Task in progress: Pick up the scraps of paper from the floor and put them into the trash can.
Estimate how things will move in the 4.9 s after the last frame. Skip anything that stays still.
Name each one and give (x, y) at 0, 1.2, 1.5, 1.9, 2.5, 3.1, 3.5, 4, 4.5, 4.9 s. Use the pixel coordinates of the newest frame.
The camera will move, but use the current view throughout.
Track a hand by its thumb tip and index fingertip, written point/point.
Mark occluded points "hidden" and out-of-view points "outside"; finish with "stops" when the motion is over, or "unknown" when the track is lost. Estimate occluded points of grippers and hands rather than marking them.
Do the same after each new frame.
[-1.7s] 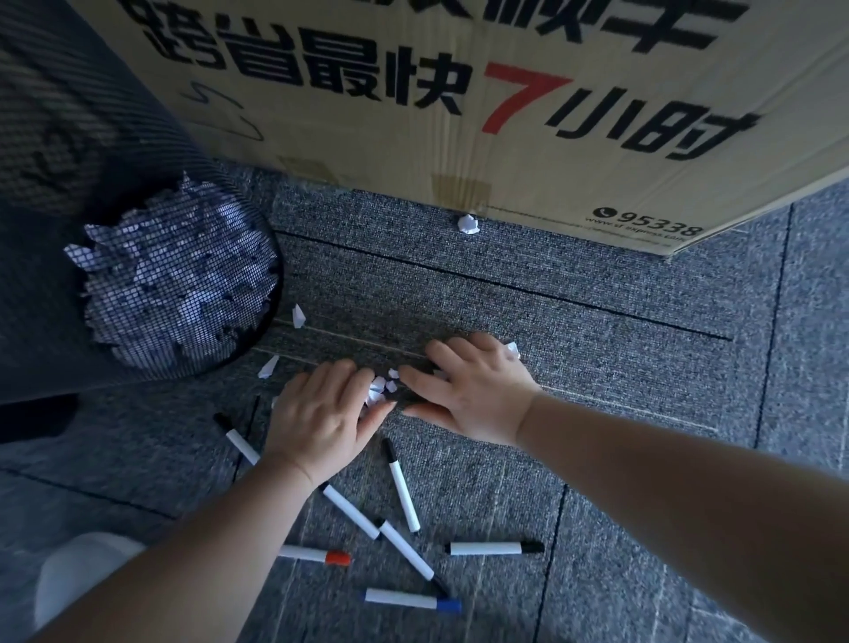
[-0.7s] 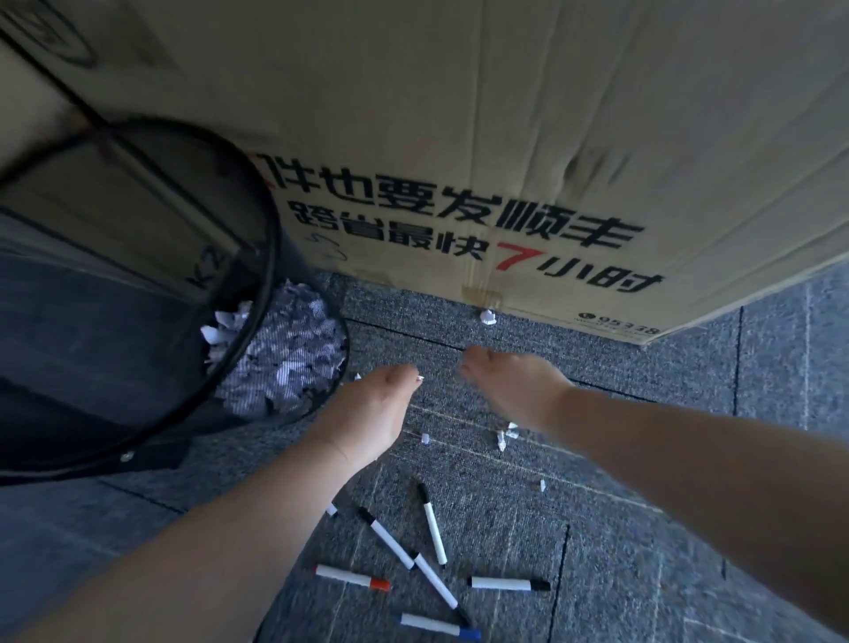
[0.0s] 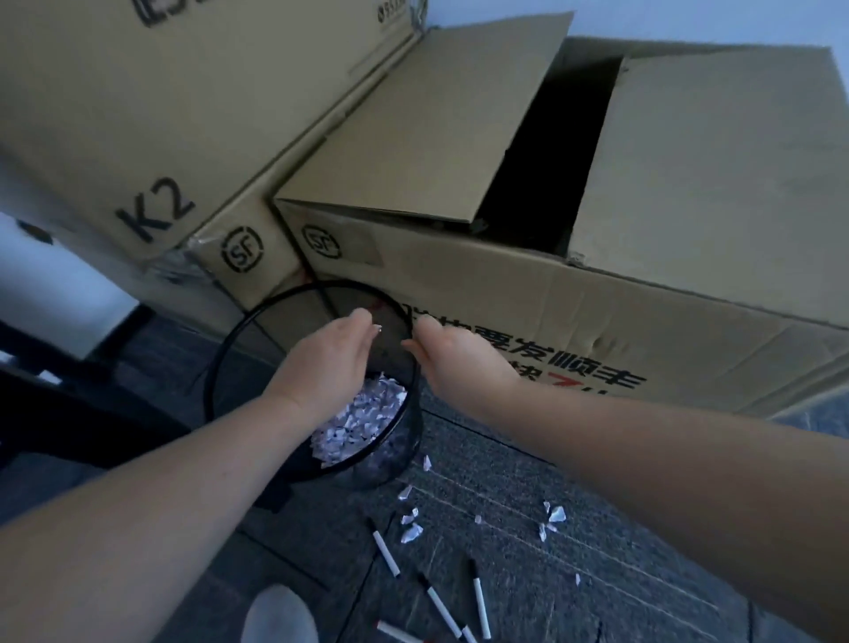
white paper scraps: (410, 521) (410, 521) (410, 521) (410, 521) (410, 521) (432, 477) (452, 484) (457, 486) (461, 494) (464, 500)
left hand: (378, 328)/(361, 344) (353, 352)/(335, 294) (449, 366)/(432, 302) (516, 424)/(505, 367) (469, 469)/(457, 433) (458, 517)/(438, 467) (483, 536)/(462, 476) (470, 551)/(462, 484) (477, 506)/(471, 498) (469, 499)/(456, 477)
right hand: (405, 339)/(421, 345) (381, 371)/(373, 325) (462, 398)/(455, 344) (522, 447)/(510, 404) (513, 451)/(517, 414) (510, 472)/(508, 440) (529, 554)/(525, 491) (506, 546)/(493, 484) (498, 506)/(506, 503) (501, 498)/(513, 496)

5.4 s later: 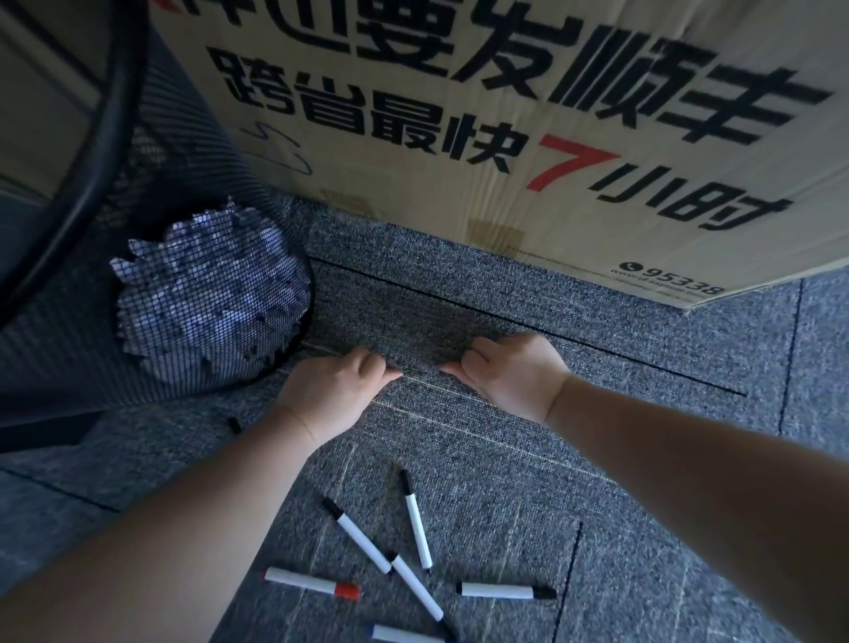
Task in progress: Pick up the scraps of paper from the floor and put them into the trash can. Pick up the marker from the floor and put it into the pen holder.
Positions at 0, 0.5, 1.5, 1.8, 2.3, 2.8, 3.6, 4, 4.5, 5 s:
white marker with black cap: (417, 521) (417, 521) (417, 521) (417, 521) (417, 521) (417, 521) (417, 521) (417, 521) (414, 534) (434, 541)
right hand: (445, 365)/(477, 371) (505, 297)/(530, 332) unknown

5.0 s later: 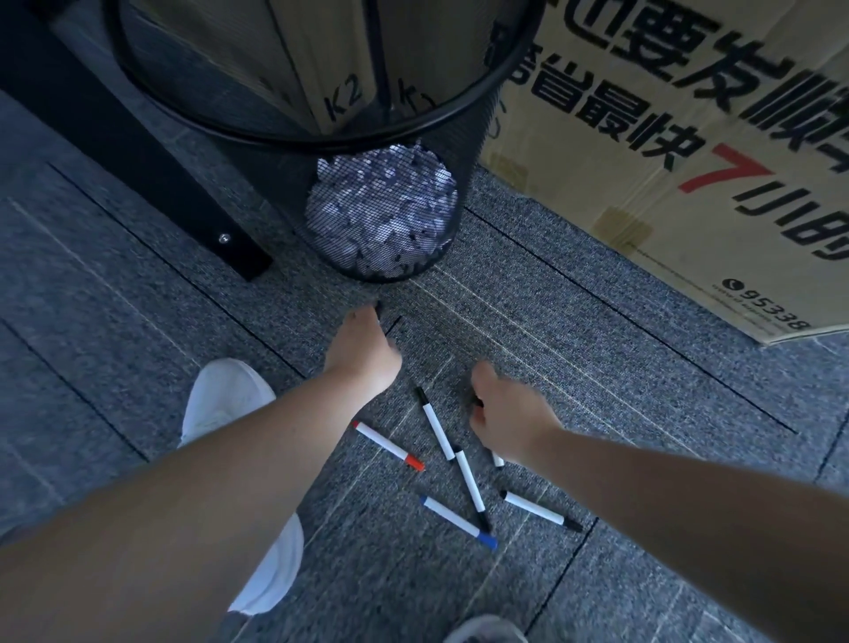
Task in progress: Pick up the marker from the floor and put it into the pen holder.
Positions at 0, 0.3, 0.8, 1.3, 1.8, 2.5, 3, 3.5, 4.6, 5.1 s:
white marker with black cap: (378, 312) (354, 395) (382, 390) hidden hidden (421, 377) (414, 348) hidden hidden hidden
white marker with black cap: (435, 424) (435, 424) (431, 408) (485, 372) (530, 421) (540, 418) (485, 416) (567, 277) hidden hidden
white marker with black cap: (472, 487) (472, 487) (472, 487) (472, 487) (472, 487) (472, 487) (489, 433) (604, 281) hidden hidden
white marker with black cap: (541, 510) (541, 510) (541, 510) (541, 510) (541, 510) (536, 430) (475, 420) (555, 286) hidden hidden
white marker with red cap: (387, 445) (397, 453) (378, 385) (434, 427) (463, 484) (427, 388) (416, 356) (469, 252) hidden hidden
white marker with blue cap: (459, 522) (459, 522) (459, 522) (459, 522) (471, 510) (428, 377) (427, 352) (484, 230) hidden hidden
left hand: (383, 336)/(368, 310) (373, 410)/(344, 407) (392, 400)/(386, 409) (449, 447)/(432, 448) (454, 493)/(446, 482) (420, 395)/(412, 395) (418, 357)/(401, 365) (482, 265)/(462, 278) unknown
right hand: (476, 404)/(469, 376) (459, 379)/(446, 360) (428, 416)/(436, 395) (481, 380)/(488, 383) (536, 448)/(514, 405) (529, 432)/(535, 429) (477, 438)/(493, 426) (545, 305)/(545, 299) unknown

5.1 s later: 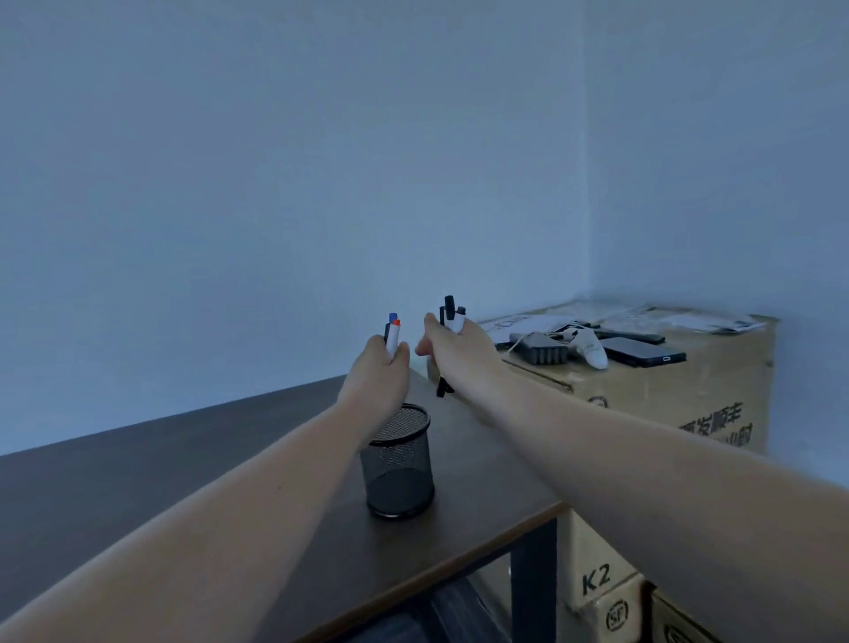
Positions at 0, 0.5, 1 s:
white marker with black cap: (387, 333) (364, 357) (368, 462)
white marker with black cap: (459, 321) (401, 365) (413, 447)
white marker with black cap: (446, 353) (386, 393) (396, 460)
white marker with black cap: (450, 316) (391, 360) (405, 451)
white marker with red cap: (393, 339) (369, 368) (368, 389)
white marker with blue cap: (393, 320) (387, 390) (382, 455)
left hand: (404, 343)/(399, 362) (375, 365)/(377, 380) (389, 389)/(375, 384)
right hand: (432, 316)/(424, 345) (372, 352)/(365, 386) (363, 373)/(379, 384)

